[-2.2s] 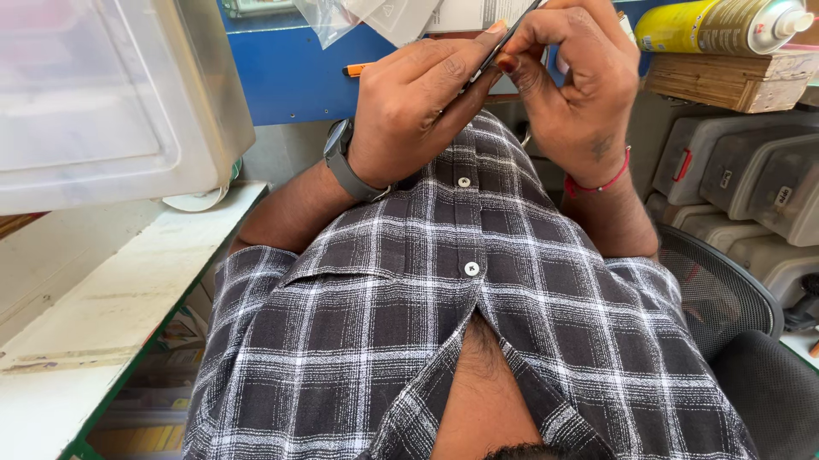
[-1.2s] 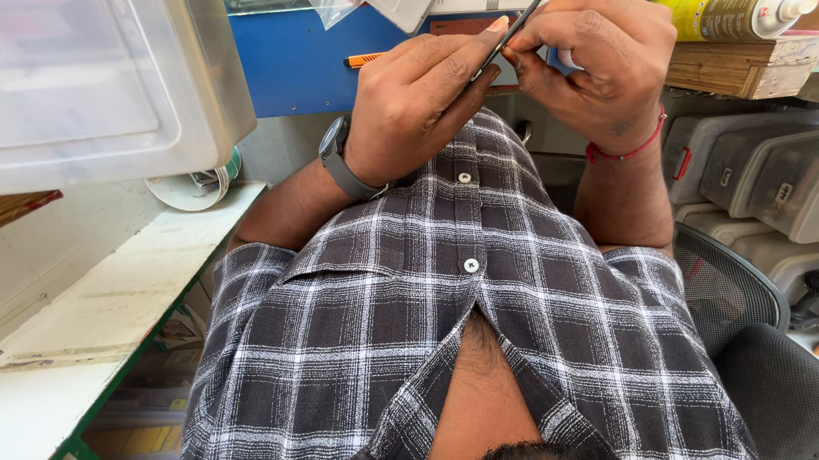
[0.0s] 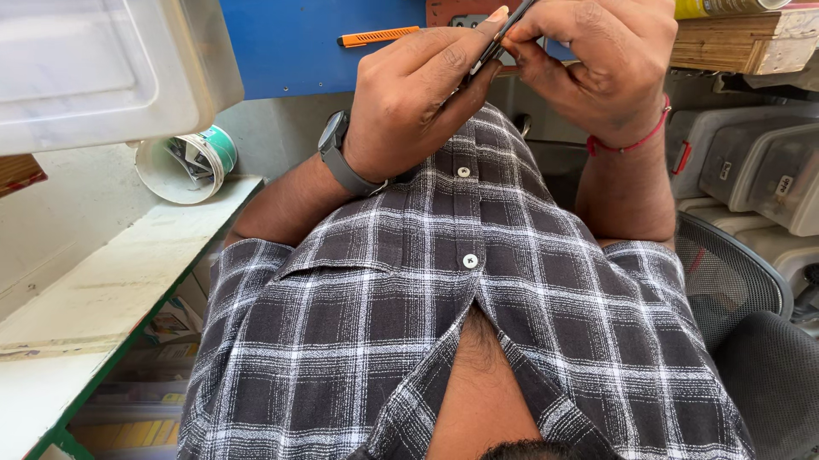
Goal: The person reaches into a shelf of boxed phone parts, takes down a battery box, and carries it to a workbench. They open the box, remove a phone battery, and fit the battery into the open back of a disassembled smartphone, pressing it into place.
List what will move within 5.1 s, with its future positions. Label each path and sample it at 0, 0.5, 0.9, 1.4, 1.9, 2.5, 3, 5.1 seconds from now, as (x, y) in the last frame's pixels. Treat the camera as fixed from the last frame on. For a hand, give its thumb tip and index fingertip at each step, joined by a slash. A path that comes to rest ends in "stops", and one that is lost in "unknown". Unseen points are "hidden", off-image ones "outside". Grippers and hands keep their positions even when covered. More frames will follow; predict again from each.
black URJA phone battery: (500, 34) (506, 27) (527, 27) (531, 24) (510, 27) (504, 28) (527, 32) (503, 19)
left hand: (495, 66)/(503, 14) (506, 53)/outside (521, 61)/(525, 7) (520, 60)/outside (495, 46)/(512, 23) (489, 16)/(487, 52) (514, 33)/(520, 43) (453, 11)/outside
right hand: (514, 30)/(526, 32) (511, 25)/(530, 20) (518, 45)/(543, 41) (509, 50)/(533, 51) (511, 55)/(521, 56) (499, 47)/(518, 40) (525, 46)/(539, 35) unknown

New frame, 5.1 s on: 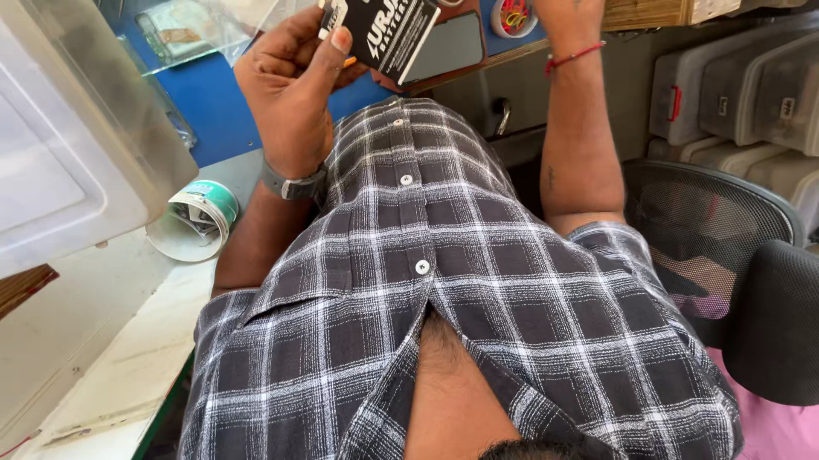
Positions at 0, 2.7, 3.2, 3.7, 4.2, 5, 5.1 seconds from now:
black URJA phone battery: (388, 28) hidden (515, 10) (460, 48) (434, 58) (394, 116) (396, 116)
white smartphone with open back: hidden hidden (388, 59) (386, 78) (352, 79) stops
left hand: (335, 35)/(331, 2) outside (370, 59)/outside (339, 63)/(371, 32) (317, 89)/(328, 56) (325, 111)/(330, 96) (320, 116)/(320, 86)

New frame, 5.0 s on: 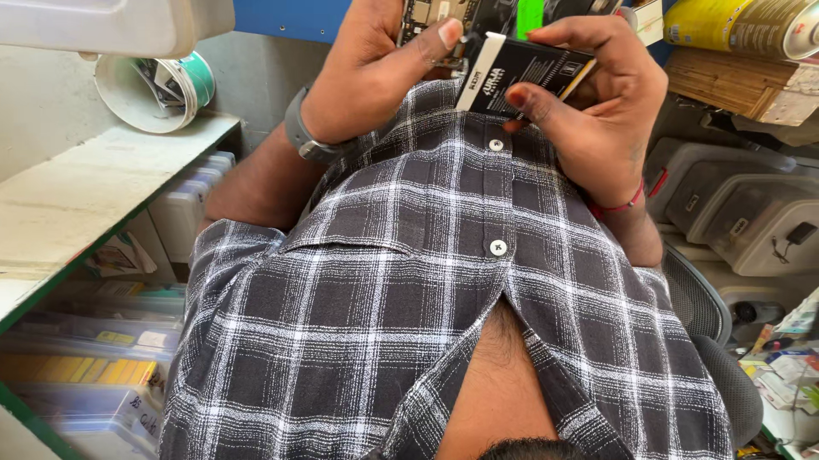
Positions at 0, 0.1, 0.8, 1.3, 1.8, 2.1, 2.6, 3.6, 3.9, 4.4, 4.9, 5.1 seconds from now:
black URJA phone battery: (525, 79) (529, 79) (519, 96) (516, 95) (515, 98) (506, 82) (518, 59) (618, 145) (611, 154) (608, 144) (654, 119) (671, 124)
white smartphone with open back: (505, 15) (509, 15) (509, 25) (505, 24) (506, 25) (492, 16) (500, 9) (563, 60) (555, 98) (559, 110) (586, 117) (591, 119)
left hand: (447, 37)/(459, 23) (447, 39)/(463, 5) (461, 66)/outside (459, 62)/(444, 1) (456, 53)/(437, 1) (445, 30)/(443, 16) (439, 1)/(438, 21) (483, 141)/outside (502, 121)/(559, 91) (506, 120)/(556, 87) (540, 126)/(594, 72) (561, 138)/(596, 96)
right hand: (522, 87)/(545, 43) (521, 86)/(547, 41) (516, 100)/(538, 63) (514, 100)/(535, 62) (506, 104)/(535, 61) (489, 109)/(532, 38) (523, 97)/(526, 26) (618, 94)/(629, 77) (593, 134)/(617, 92) (606, 141)/(620, 96) (616, 134)/(689, 103) (625, 126)/(698, 91)

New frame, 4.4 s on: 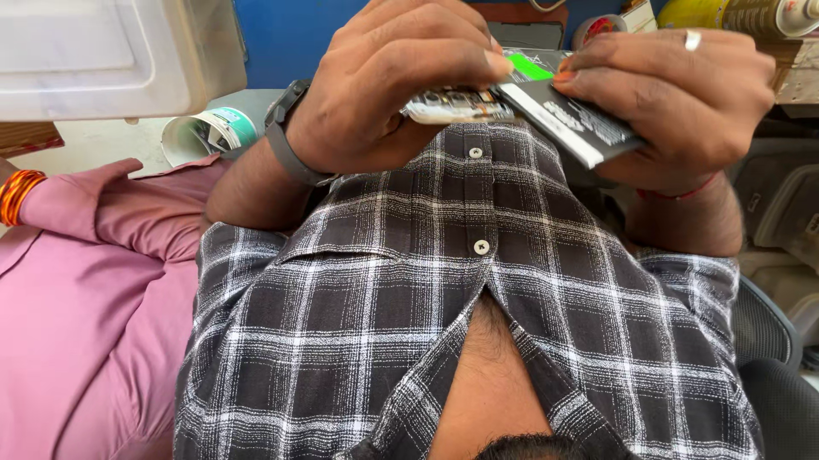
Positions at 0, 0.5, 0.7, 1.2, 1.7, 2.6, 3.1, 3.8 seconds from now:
black URJA phone battery: (573, 118) (612, 87) (630, 90) (625, 86) (595, 79) (639, 43) (622, 35) outside
white smartphone with open back: (512, 87) (547, 95) (554, 97) (565, 97) (549, 99) (548, 76) (536, 70) (525, 39)
left hand: (466, 103)/(483, 55) (503, 108)/(530, 43) (523, 116)/(538, 66) (527, 115)/(540, 71) (517, 117)/(535, 71) (528, 87)/(545, 36) (510, 83)/(531, 29) (499, 63)/outside
right hand: (571, 115)/(576, 71) (592, 114)/(645, 68) (602, 106)/(653, 56) (589, 103)/(695, 45) (560, 108)/(640, 70) (541, 101)/(556, 92) (538, 101)/(547, 93) (519, 53)/(534, 42)

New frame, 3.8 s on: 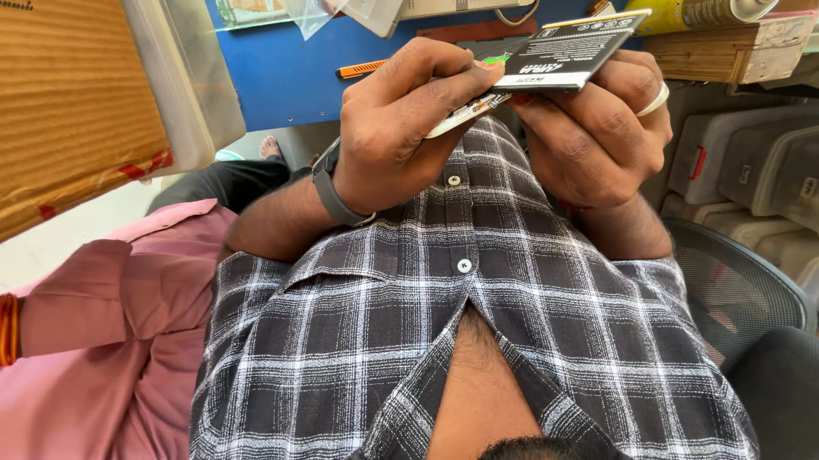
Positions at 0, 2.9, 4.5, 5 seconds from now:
black URJA phone battery: (572, 52) outside outside outside
white smartphone with open back: (504, 87) outside outside outside
left hand: (484, 105)/(494, 60) outside outside outside
right hand: (500, 96)/(512, 89) outside unknown

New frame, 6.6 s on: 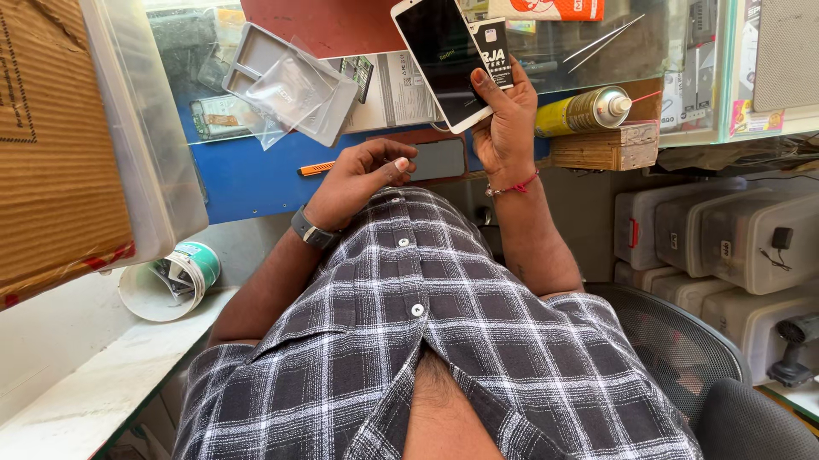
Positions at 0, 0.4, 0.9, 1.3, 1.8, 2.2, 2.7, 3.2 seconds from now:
black URJA phone battery: (490, 55) (494, 55) (487, 65) (454, 79) (453, 80) (453, 84) (452, 98) (435, 118)
white smartphone with open back: (444, 59) (447, 59) (441, 66) (409, 81) (408, 95) (410, 97) (408, 110) (413, 141)
left hand: (403, 163)/(414, 155) (405, 160)/(416, 153) (408, 157)/(419, 153) (413, 152)/(416, 150) (409, 155)/(410, 156) (407, 153)/(406, 153) (396, 168)/(398, 170) (355, 209)/(351, 207)
right hand: (478, 70)/(487, 48) (482, 70)/(490, 50) (472, 77)/(481, 57) (440, 92)/(450, 72) (446, 93)/(460, 60) (438, 97)/(466, 49) (490, 109)/(499, 82) (441, 191)/(438, 183)

